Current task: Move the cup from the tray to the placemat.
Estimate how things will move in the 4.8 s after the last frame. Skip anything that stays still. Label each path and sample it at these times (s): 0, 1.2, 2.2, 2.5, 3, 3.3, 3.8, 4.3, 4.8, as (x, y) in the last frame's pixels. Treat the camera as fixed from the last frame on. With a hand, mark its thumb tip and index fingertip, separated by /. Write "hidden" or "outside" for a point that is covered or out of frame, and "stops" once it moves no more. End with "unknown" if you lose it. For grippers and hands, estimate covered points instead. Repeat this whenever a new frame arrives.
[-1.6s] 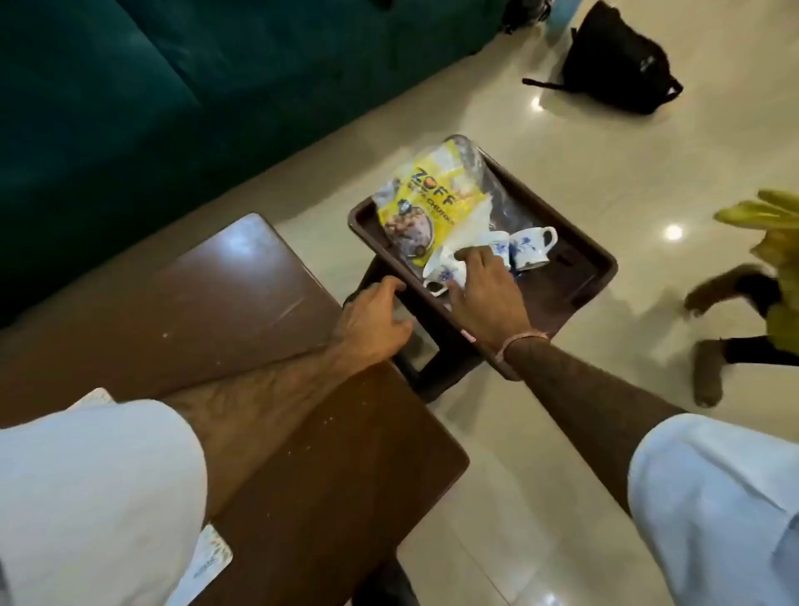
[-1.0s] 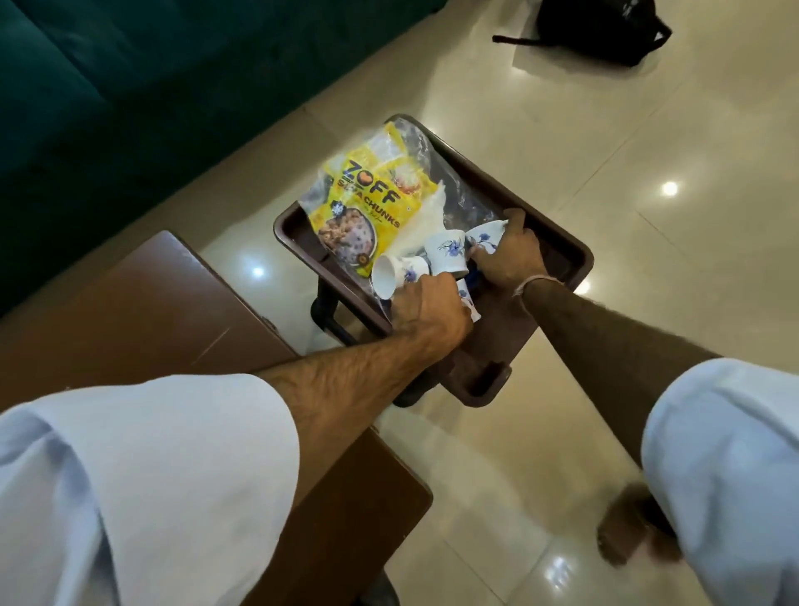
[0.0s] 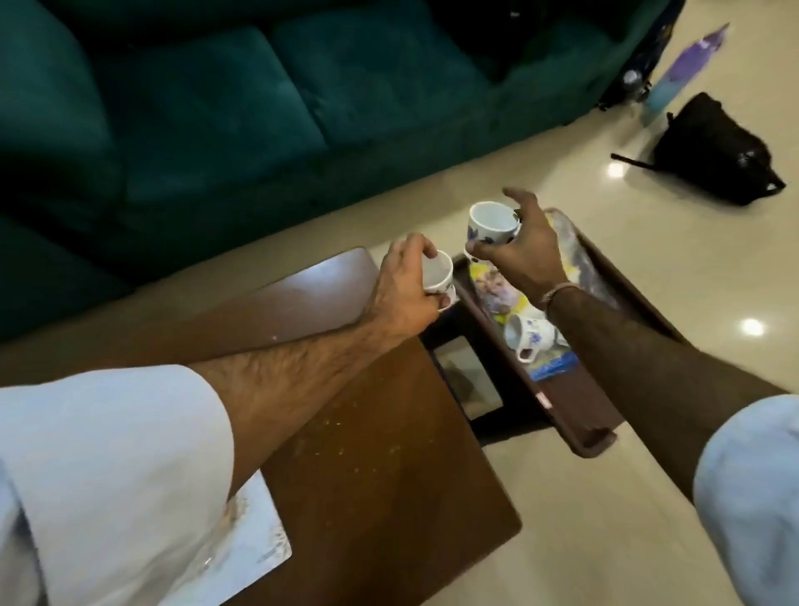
white cup with blue flowers: (493, 226) (13, 558) stops
white cup with blue flowers: (437, 277) (44, 601) outside stops
white cup with blue flowers: (529, 335) (529, 335) (529, 335) (529, 335) (529, 335) (529, 335) (529, 335) (534, 334) (516, 319)
white cup with blue flowers: (588, 325) (588, 325) (588, 325) (588, 325) (588, 325) (588, 325) (588, 325) (581, 316) (576, 311)
left hand: (448, 299)/(437, 257) outside/(29, 561) outside outside outside (315, 126)/outside (546, 313)/(521, 264) (532, 352)/(529, 313) (505, 336)/(516, 299)
right hand: (470, 250)/(503, 200) (9, 522)/(65, 491) outside outside outside (393, 98)/outside (597, 286)/(608, 242) (563, 323)/(594, 311) (553, 324)/(578, 299)

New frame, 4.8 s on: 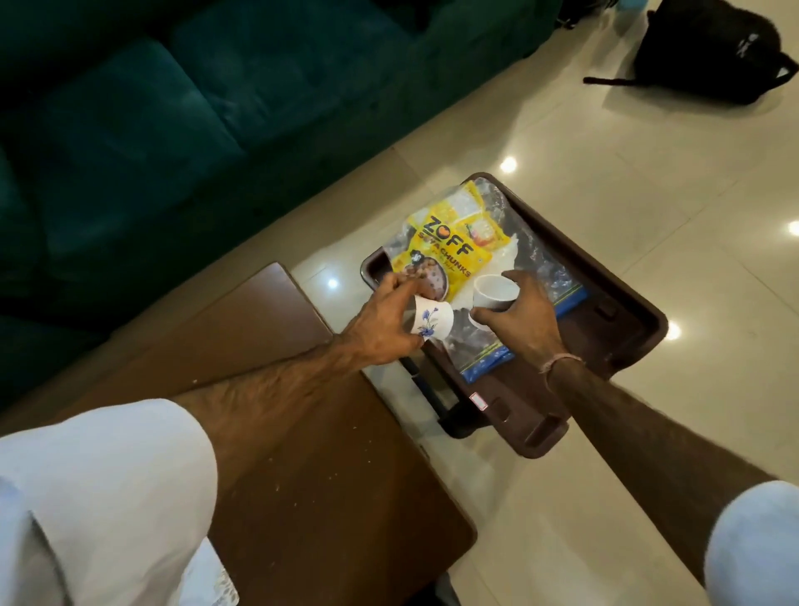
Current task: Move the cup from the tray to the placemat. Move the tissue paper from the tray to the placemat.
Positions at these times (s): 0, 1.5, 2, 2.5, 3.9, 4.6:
white cup with blue flowers: (431, 319) hidden hidden outside outside hidden
white cup with blue flowers: (494, 297) outside outside outside outside hidden
right hand: (475, 315)/(504, 280) outside/(49, 548) outside/(31, 563) outside/(11, 573) outside unknown

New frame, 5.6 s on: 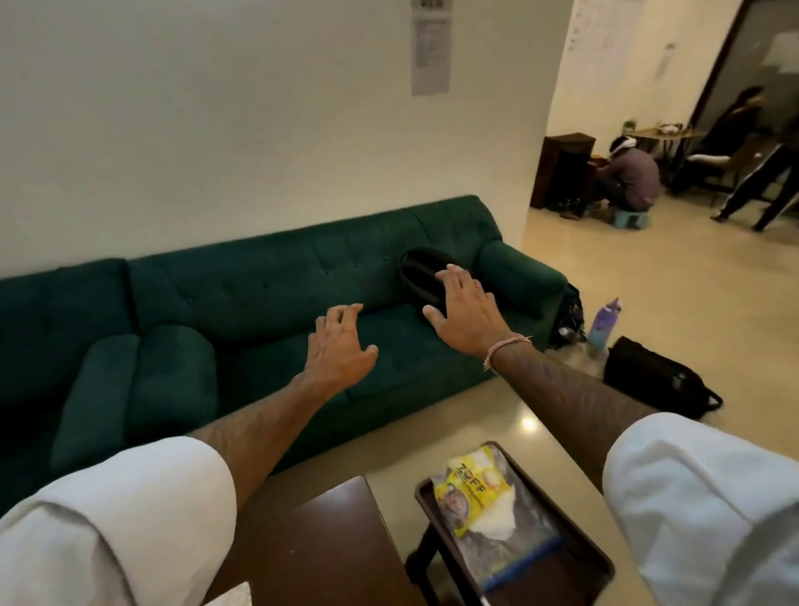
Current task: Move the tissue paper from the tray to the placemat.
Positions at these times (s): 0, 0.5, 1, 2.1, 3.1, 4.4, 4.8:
white tissue paper: (496, 517) (496, 517) (496, 517) (507, 521) (435, 550) outside outside
clear plastic zip bag with blue seal: (496, 517) (496, 517) (496, 506) (492, 501) (510, 512) stops
left hand: (374, 346)/(357, 303) (477, 469)/(465, 439) (512, 576)/(500, 553) (493, 527)/(491, 527) (437, 567)/(431, 555) outside outside
right hand: (427, 307)/(440, 275) (519, 447)/(527, 427) (539, 555)/(544, 543) (509, 521)/(511, 516) (440, 544)/(434, 536) outside outside

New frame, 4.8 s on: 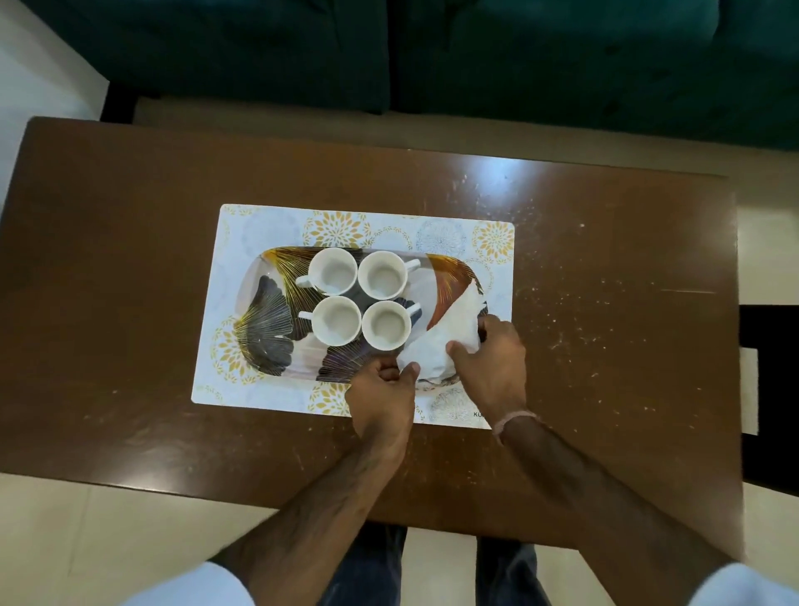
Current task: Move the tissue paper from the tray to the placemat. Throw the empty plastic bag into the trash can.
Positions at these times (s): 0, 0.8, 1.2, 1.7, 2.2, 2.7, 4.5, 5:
white tissue paper: (446, 340) (433, 357) (439, 364) (447, 333) stops
left hand: (417, 361)/(403, 363) (433, 388)/(423, 362) (437, 385)/(421, 350) (463, 269)/(442, 233) unknown
right hand: (450, 340)/(470, 320) (446, 361)/(447, 332) (447, 350)/(446, 318) (517, 204)/(523, 150) unknown

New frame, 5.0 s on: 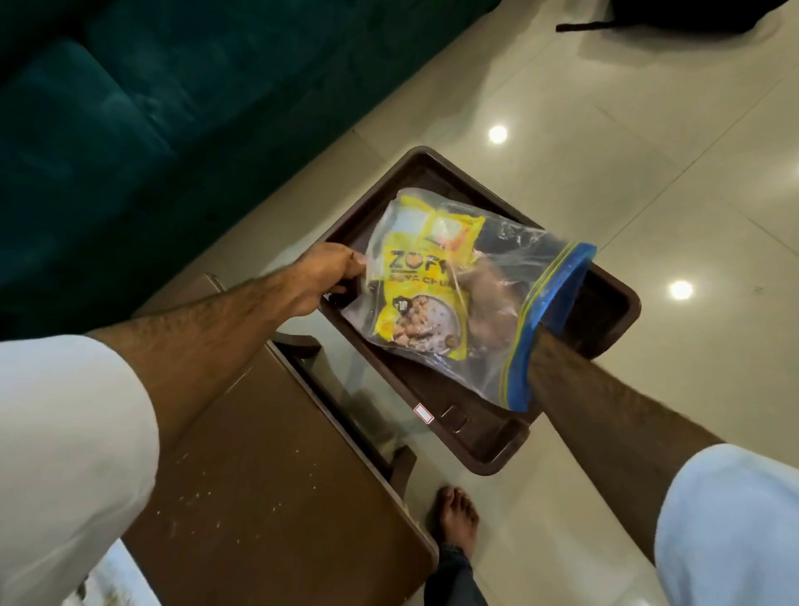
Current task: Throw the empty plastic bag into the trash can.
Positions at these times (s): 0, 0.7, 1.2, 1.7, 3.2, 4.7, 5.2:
clear plastic zip bag with blue seal: (464, 294) (315, 271) (172, 316) hidden hidden outside outside
left hand: (359, 269)/(368, 268) (204, 241)/(217, 234) (84, 239)/(84, 233) unknown

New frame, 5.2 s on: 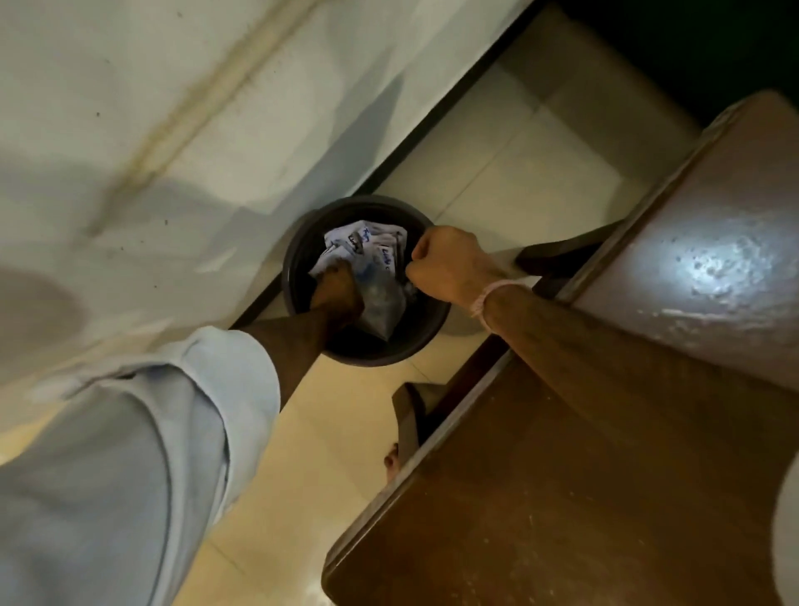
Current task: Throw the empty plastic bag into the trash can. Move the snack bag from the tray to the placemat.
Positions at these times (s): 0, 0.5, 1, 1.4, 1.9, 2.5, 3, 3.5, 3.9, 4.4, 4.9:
left hand: (361, 300)/(346, 270) (397, 200)/(369, 133) unknown
right hand: (412, 262)/(417, 253) (471, 154)/(488, 89) unknown

